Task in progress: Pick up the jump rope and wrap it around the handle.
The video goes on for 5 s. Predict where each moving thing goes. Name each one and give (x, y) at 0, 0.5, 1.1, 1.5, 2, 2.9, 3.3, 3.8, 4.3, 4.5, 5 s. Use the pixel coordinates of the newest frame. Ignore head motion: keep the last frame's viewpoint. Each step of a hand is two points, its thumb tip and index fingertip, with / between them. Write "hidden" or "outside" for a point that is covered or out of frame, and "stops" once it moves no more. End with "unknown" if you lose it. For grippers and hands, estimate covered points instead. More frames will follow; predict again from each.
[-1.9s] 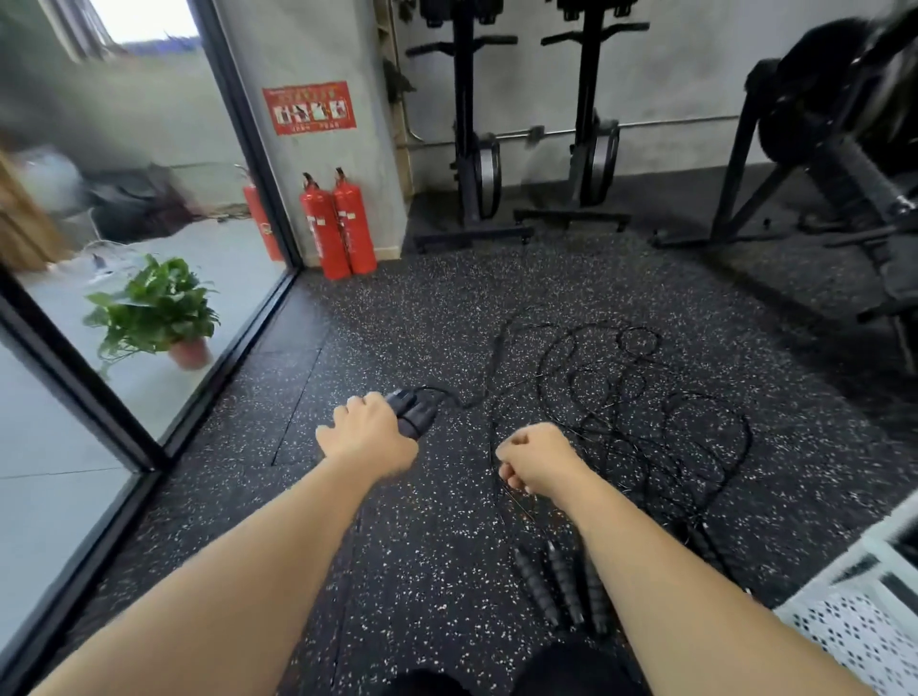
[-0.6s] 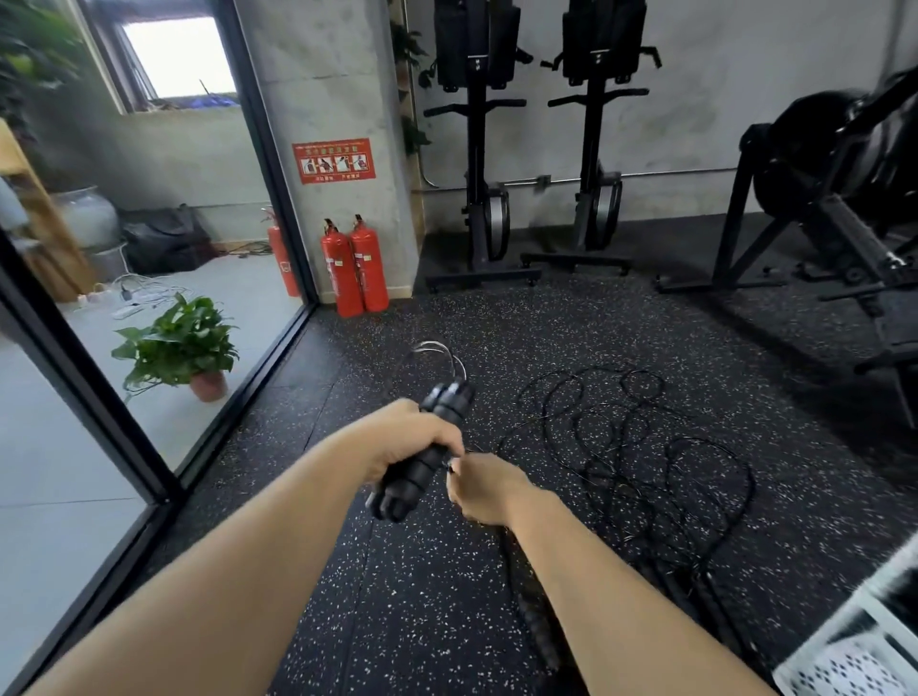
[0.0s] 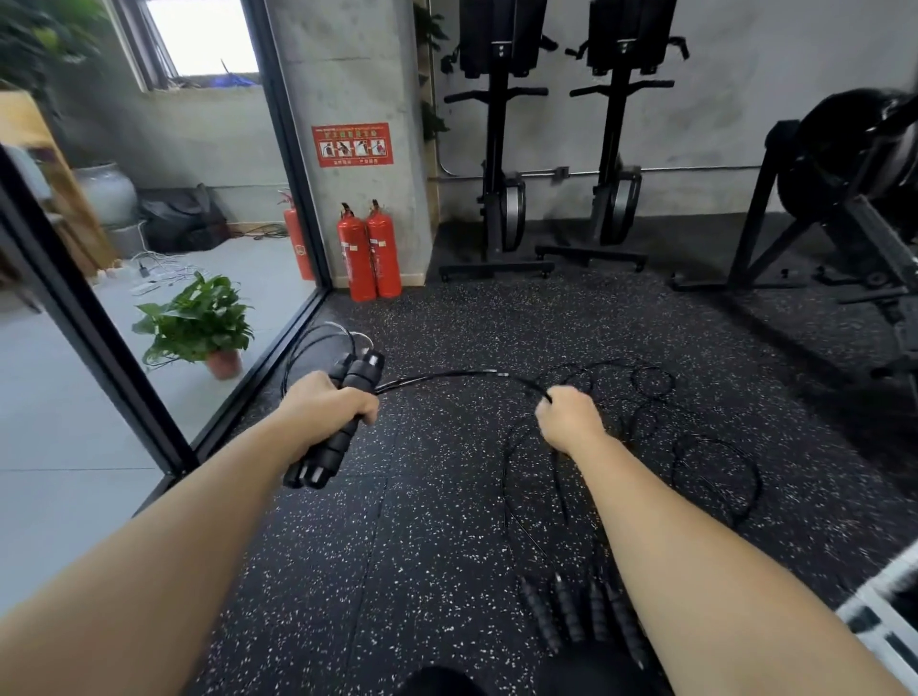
black jump rope with foam handles: (337, 418) (355, 453) (400, 453) (412, 463) (458, 471) (462, 475) (429, 449) (458, 457) (472, 452) (471, 449) (398, 428)
left hand: (374, 418)/(359, 412) (383, 466)/(376, 438) (413, 483)/(414, 442) (430, 489)/(446, 443) (488, 506)/(480, 456) (514, 518)/(483, 461) (466, 479)/(439, 436) (448, 467)/(465, 430) (469, 495)/(472, 448) (465, 500)/(461, 450) (423, 460)/(402, 431)
right hand: (546, 404)/(544, 413) (524, 330)/(492, 335) (505, 394)/(488, 397) (521, 427)/(501, 428) (550, 427)/(551, 472) (518, 441)/(539, 474) (535, 381)/(570, 436) (452, 347)/(527, 385) (473, 381)/(489, 424) (524, 430)/(529, 446) (473, 442)/(508, 496)

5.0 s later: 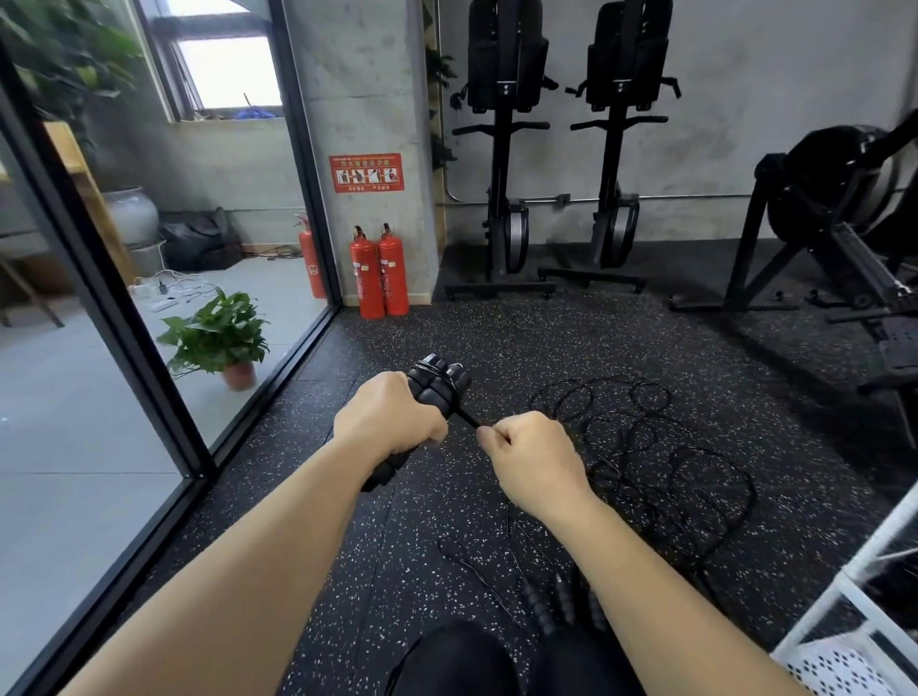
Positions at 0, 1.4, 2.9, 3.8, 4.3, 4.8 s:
black jump rope with foam handles: (419, 409) (502, 430) (443, 388) (511, 424) (529, 413) (492, 383)
left hand: (439, 437)/(420, 414) (502, 460)/(503, 424) (439, 394)/(426, 378) (499, 436)/(490, 410) (535, 441)/(537, 395) (511, 397)/(478, 375)
right hand: (481, 421)/(511, 463) (516, 406)/(526, 418) (465, 345)/(511, 379) (484, 343)/(546, 356) (534, 394)/(529, 406) (507, 394)/(514, 410)

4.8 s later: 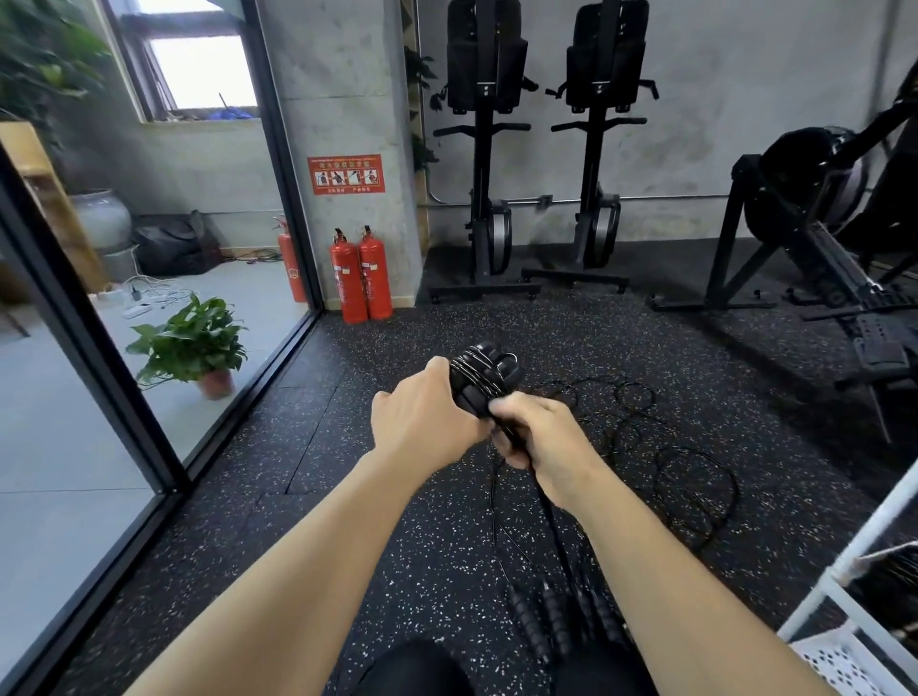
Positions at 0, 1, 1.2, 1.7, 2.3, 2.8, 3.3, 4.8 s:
black jump rope with foam handles: (469, 393) (457, 433) (424, 423) (460, 459) (524, 498) (527, 466) (475, 428) (515, 502)
left hand: (490, 407)/(455, 385) (467, 455)/(450, 440) (435, 445)/(420, 430) (462, 475)/(453, 446) (494, 498)/(508, 486) (510, 496)/(527, 457) (486, 461)/(468, 455) (495, 508)/(497, 496)
right hand: (485, 405)/(493, 422) (481, 414)/(489, 453) (484, 431)/(502, 464) (470, 418)/(514, 449) (504, 428)/(547, 456) (536, 460)/(537, 475) (494, 445)/(504, 476) (490, 434)/(521, 461)

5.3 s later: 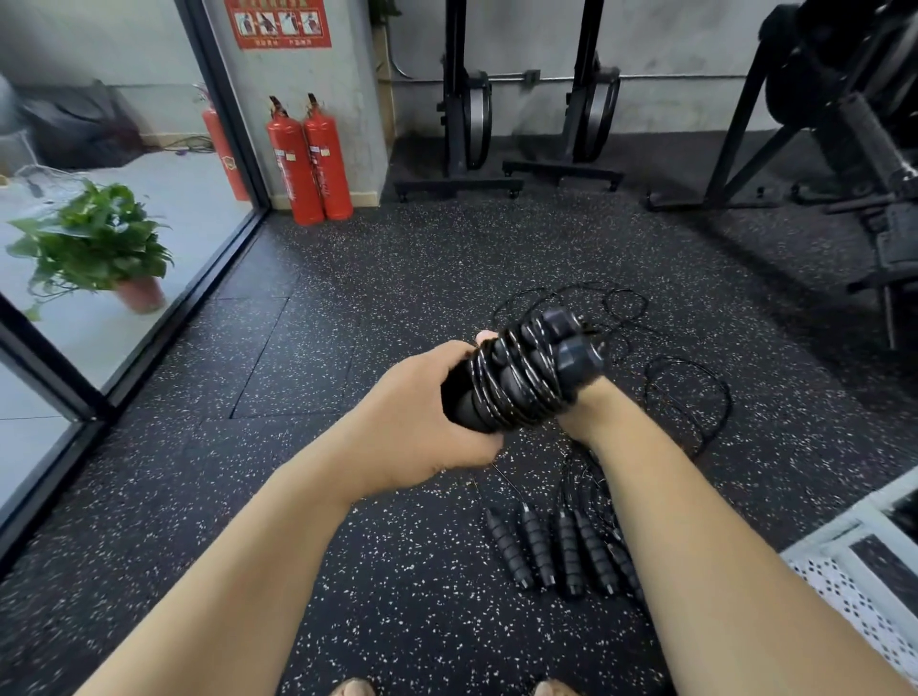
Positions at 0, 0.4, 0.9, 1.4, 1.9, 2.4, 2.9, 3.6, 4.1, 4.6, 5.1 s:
black jump rope with foam handles: (502, 383) (440, 337) (446, 330) (437, 324) (376, 316) (441, 366) (520, 431) (513, 351) (435, 329) (415, 343) (502, 453)
left hand: (493, 442)/(487, 399) (452, 377)/(437, 338) (461, 379)/(416, 291) (456, 373)/(409, 363) (393, 362)/(360, 358) (436, 393)/(413, 363) (465, 434)/(475, 415) (519, 426)/(504, 330) (442, 378)/(409, 363) (412, 385)/(376, 371) (485, 436)/(480, 413)
right hand: (525, 369)/(511, 376) (461, 362)/(457, 387) (432, 326)/(453, 359) (436, 314)/(453, 359) (451, 341)/(491, 394) (438, 310)/(513, 358) (464, 329)/(522, 375) (495, 407)/(503, 398) (450, 374)/(467, 409) (433, 376)/(479, 412) (460, 414)/(497, 420)

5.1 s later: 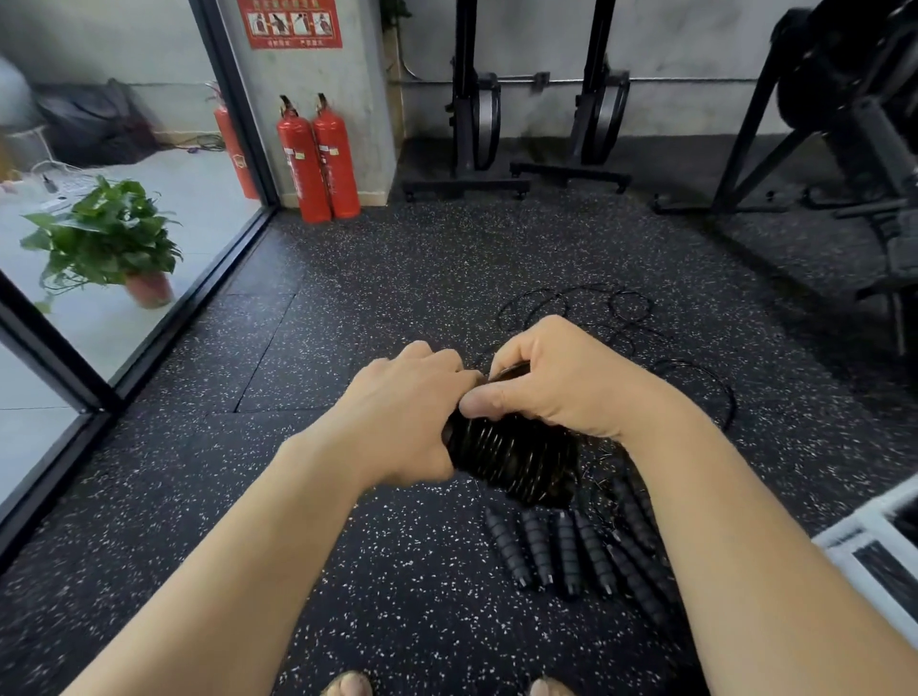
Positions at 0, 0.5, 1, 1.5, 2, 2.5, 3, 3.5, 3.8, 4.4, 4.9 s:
black jump rope with foam handles: (499, 448) (538, 444) (562, 396) (557, 333) (550, 325) (499, 308) (458, 305) (469, 303) (474, 315) (470, 324) (477, 321)
left hand: (483, 431)/(478, 409) (475, 472)/(488, 438) (522, 461)/(539, 361) (548, 418)/(555, 296) (544, 395)/(553, 339) (494, 340)/(514, 348) (458, 312)/(486, 334) (467, 314)/(493, 327) (472, 328)/(484, 333) (488, 363)/(476, 352) (478, 339)/(478, 357)
right hand: (457, 408)/(494, 414) (490, 386)/(514, 410) (549, 338)/(517, 322) (529, 362)/(538, 363) (540, 373)/(546, 376) (516, 338)/(512, 373) (521, 348)/(517, 376) (542, 336)/(530, 348) (519, 348)/(517, 362) (496, 360)/(488, 359) (484, 355)/(494, 317)

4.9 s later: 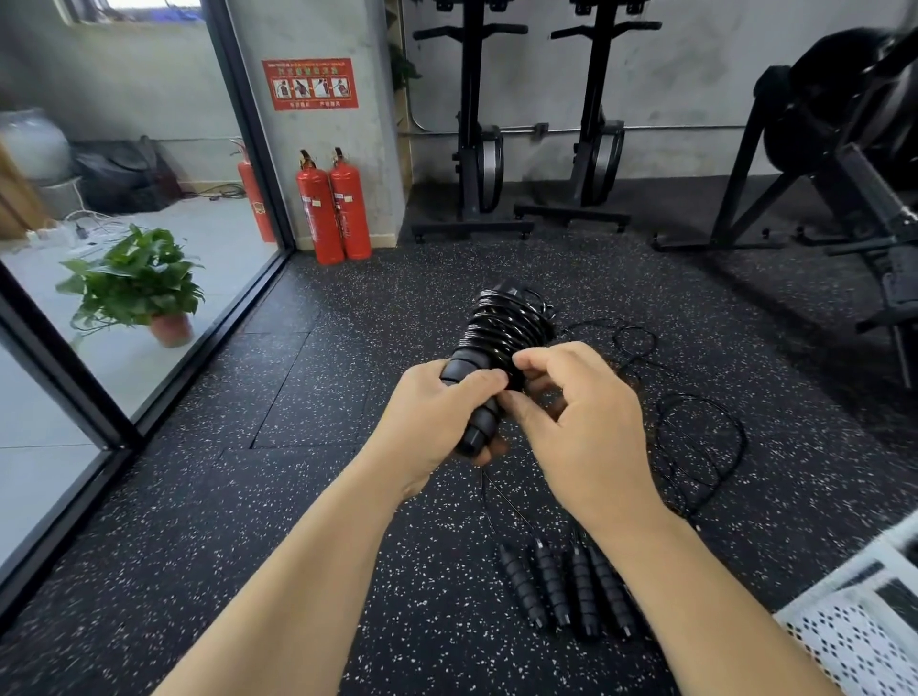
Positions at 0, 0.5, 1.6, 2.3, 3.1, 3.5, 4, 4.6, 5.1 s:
black jump rope with foam handles: (496, 362) (494, 375) (482, 383) (503, 373) (498, 363) (525, 351) (511, 342) (573, 373) (570, 420)
left hand: (497, 378)/(496, 393) (497, 393)/(494, 406) (476, 397)/(474, 417) (508, 357)/(507, 397) (502, 361)/(497, 384) (527, 354)/(522, 376) (522, 362)/(509, 353) (596, 410)/(517, 340) (566, 398)/(566, 419)
right hand: (503, 392)/(512, 358) (501, 402)/(508, 382) (495, 392)/(477, 392) (526, 370)/(525, 372) (532, 368)/(531, 372) (562, 349)/(561, 377) (564, 354)/(557, 381) (568, 369)/(572, 368) (585, 402)/(580, 395)

